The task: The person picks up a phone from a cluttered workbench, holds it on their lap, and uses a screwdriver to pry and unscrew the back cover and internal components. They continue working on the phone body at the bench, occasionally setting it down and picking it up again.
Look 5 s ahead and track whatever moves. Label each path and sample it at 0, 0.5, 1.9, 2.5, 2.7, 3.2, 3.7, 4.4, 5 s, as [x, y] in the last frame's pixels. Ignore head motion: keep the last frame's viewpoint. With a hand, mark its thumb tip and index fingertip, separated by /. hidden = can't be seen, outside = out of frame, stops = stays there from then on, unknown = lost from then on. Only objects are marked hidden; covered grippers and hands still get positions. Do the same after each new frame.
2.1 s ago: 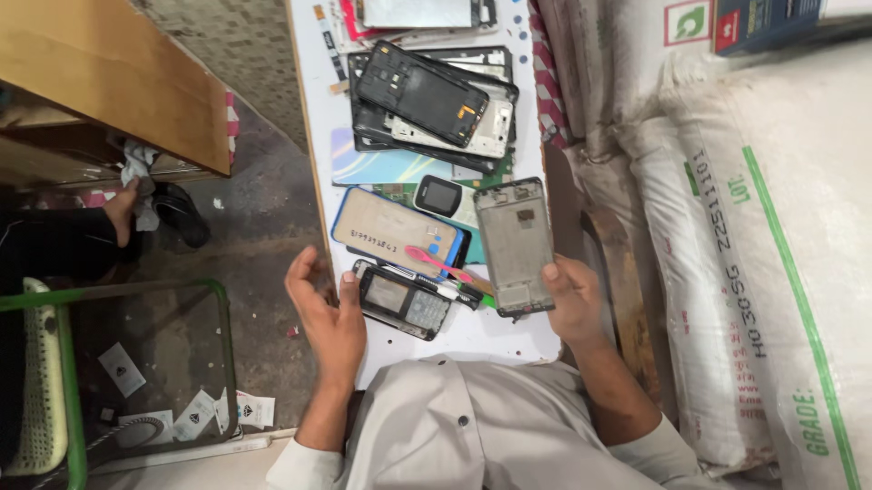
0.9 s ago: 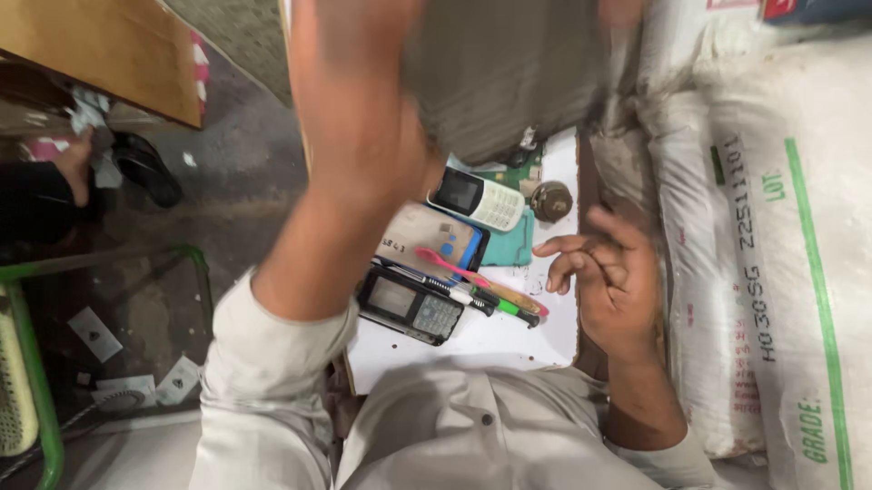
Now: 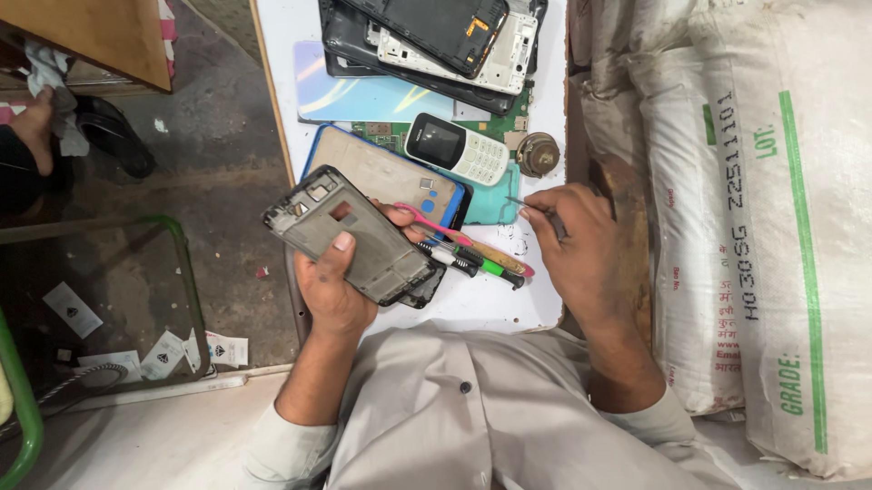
grey smartphone mid-frame: [354, 238] [376, 238] [361, 227] [396, 249] [413, 269] [490, 317] [456, 283] [440, 289] [440, 292]
green and black screwdriver: [485, 264] [485, 264] [515, 294] [543, 306] [565, 307] [540, 321] [589, 317] [482, 303] [467, 306]
small metal blade: [526, 206] [515, 238] stops
left hand: [350, 236]/[370, 203] [362, 245]/[389, 209] [286, 233]/[373, 178] [400, 257]/[405, 195] [424, 292]/[420, 221] [442, 326]/[477, 250] [430, 241]/[468, 205] [408, 257]/[460, 241] [419, 259]/[452, 233]
right hand: [522, 213]/[532, 202] [540, 213]/[547, 207] [521, 288]/[511, 253] [501, 273]/[494, 260] [502, 268]/[504, 257] [484, 286]/[476, 271] [566, 288]/[536, 226] [464, 305]/[460, 286] [459, 295]/[455, 283]

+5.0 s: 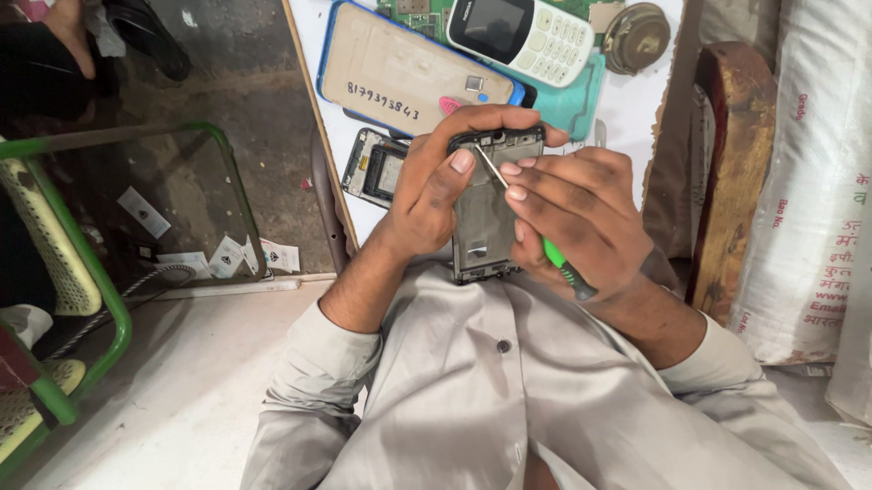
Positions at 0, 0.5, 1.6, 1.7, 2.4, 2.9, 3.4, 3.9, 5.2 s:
grey smartphone mid-frame: [490, 204] [499, 207] [501, 208] [502, 209] [503, 211] [503, 213] [503, 212] [504, 213] [509, 206]
green and black screwdriver: [538, 229] [557, 235] [562, 232] [562, 232] [569, 236] [559, 237] [561, 235] [567, 234] [545, 235]
left hand: [465, 155]/[515, 122] [470, 162]/[529, 130] [494, 179]/[526, 131] [499, 180]/[525, 131] [503, 180]/[525, 134] [506, 180]/[524, 135] [506, 180]/[525, 134] [506, 178]/[527, 138] [514, 170]/[530, 130]
right hand: [516, 209]/[514, 191] [545, 214]/[538, 196] [546, 209]/[542, 198] [542, 206]/[536, 193] [562, 219]/[551, 202] [550, 210]/[540, 198] [552, 206]/[542, 198] [560, 221]/[551, 199] [534, 216]/[528, 195]

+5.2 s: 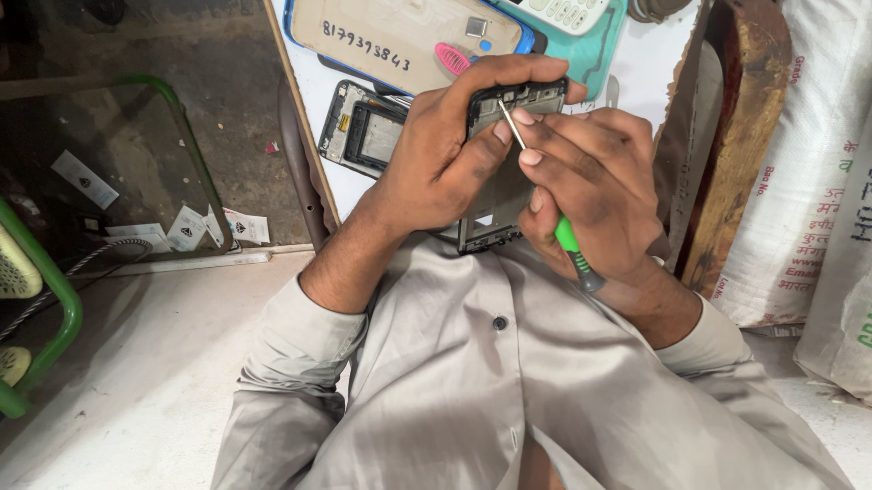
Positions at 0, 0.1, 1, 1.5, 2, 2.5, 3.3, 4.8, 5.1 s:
green and black screwdriver: [550, 200] [551, 200] [577, 199] [572, 205] [610, 188] [610, 189] [602, 197] [592, 208] [596, 208]
left hand: [514, 123]/[534, 74] [513, 127]/[534, 77] [502, 136]/[527, 88] [510, 135]/[532, 88] [514, 141]/[533, 96] [509, 141]/[528, 95] [507, 141]/[539, 84] [507, 142]/[537, 90] [510, 139]/[535, 92]
right hand: [537, 177]/[533, 153] [539, 176]/[534, 155] [565, 193]/[554, 160] [563, 181]/[552, 160] [609, 153]/[575, 143] [604, 149]/[566, 144] [599, 170]/[573, 150] [580, 184]/[568, 156] [586, 165]/[566, 156]

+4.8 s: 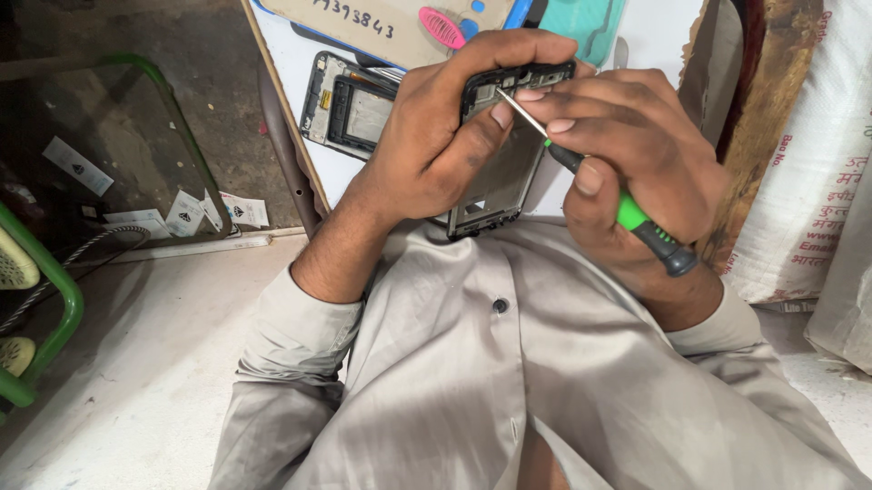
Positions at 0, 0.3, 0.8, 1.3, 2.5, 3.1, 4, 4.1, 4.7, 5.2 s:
green and black screwdriver: [595, 182] [600, 182] [599, 180] [599, 179] [608, 174] [598, 175] [612, 167] [608, 168] [627, 160] [630, 158]
right hand: [581, 156]/[569, 125] [588, 134]/[567, 125] [580, 141]/[559, 125] [575, 143]/[561, 118] [588, 158]/[578, 125] [573, 150]/[563, 126] [593, 141]/[577, 118] [592, 140]/[577, 119] [612, 131]/[577, 120] [618, 130]/[582, 118]

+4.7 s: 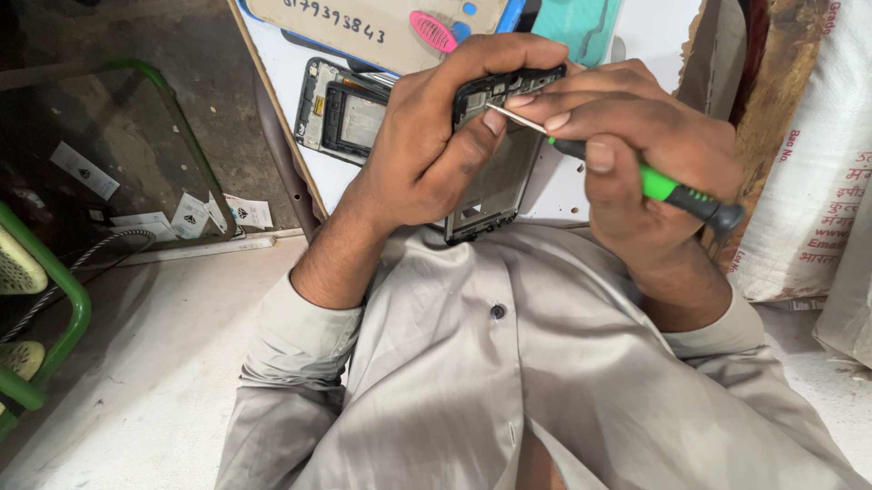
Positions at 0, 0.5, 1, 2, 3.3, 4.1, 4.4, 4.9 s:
grey smartphone mid-frame: [497, 155] [500, 155] [501, 151] [498, 144] [504, 148] [503, 142] [497, 137] [491, 136]
green and black screwdriver: [616, 165] [619, 163] [655, 156] [651, 120] [664, 79] [765, 66] [851, 74] [596, 192]
left hand: [491, 119]/[522, 56] [498, 120]/[528, 59] [525, 137]/[534, 52] [441, 186]/[532, 27] [456, 175]/[543, 51] [454, 149]/[544, 37] [432, 135]/[531, 28] [410, 129]/[521, 26]
right hand: [599, 137]/[566, 124] [604, 136]/[571, 122] [700, 206]/[620, 110] [488, 139]/[552, 113] [530, 107]/[591, 84] [667, 68]/[706, 51] [790, 50]/outside [617, 225]/[562, 148]

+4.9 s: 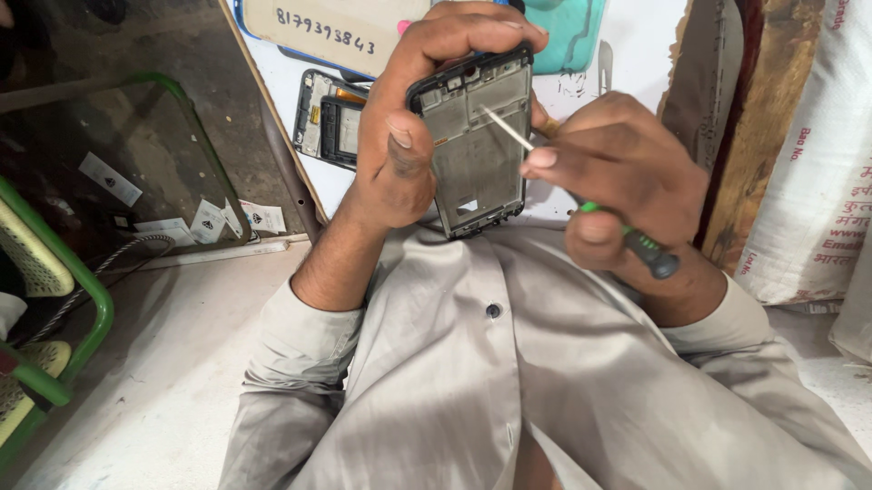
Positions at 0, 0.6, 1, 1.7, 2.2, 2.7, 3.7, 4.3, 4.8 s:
grey smartphone mid-frame: [476, 142] [476, 146] [477, 146] [476, 156] [476, 157] [472, 158] [467, 166] stops
green and black screwdriver: [578, 193] [544, 183] [544, 183] [558, 184] [572, 188] [544, 199] [551, 186] [561, 189] [557, 183]
left hand: [393, 136]/[504, 35] [411, 118]/[513, 41] [426, 108]/[513, 45] [425, 112]/[514, 53] [419, 113]/[521, 56] [430, 113]/[519, 53] [431, 111]/[508, 63] [419, 121]/[512, 69] [424, 119]/[511, 74]
right hand: [597, 226]/[546, 152] [514, 165]/[515, 147] [512, 160]/[515, 143] [530, 141]/[527, 134] [542, 150]/[539, 134] [520, 156]/[521, 143] [525, 158]/[520, 138] [536, 158]/[531, 141] [536, 145]/[528, 134]

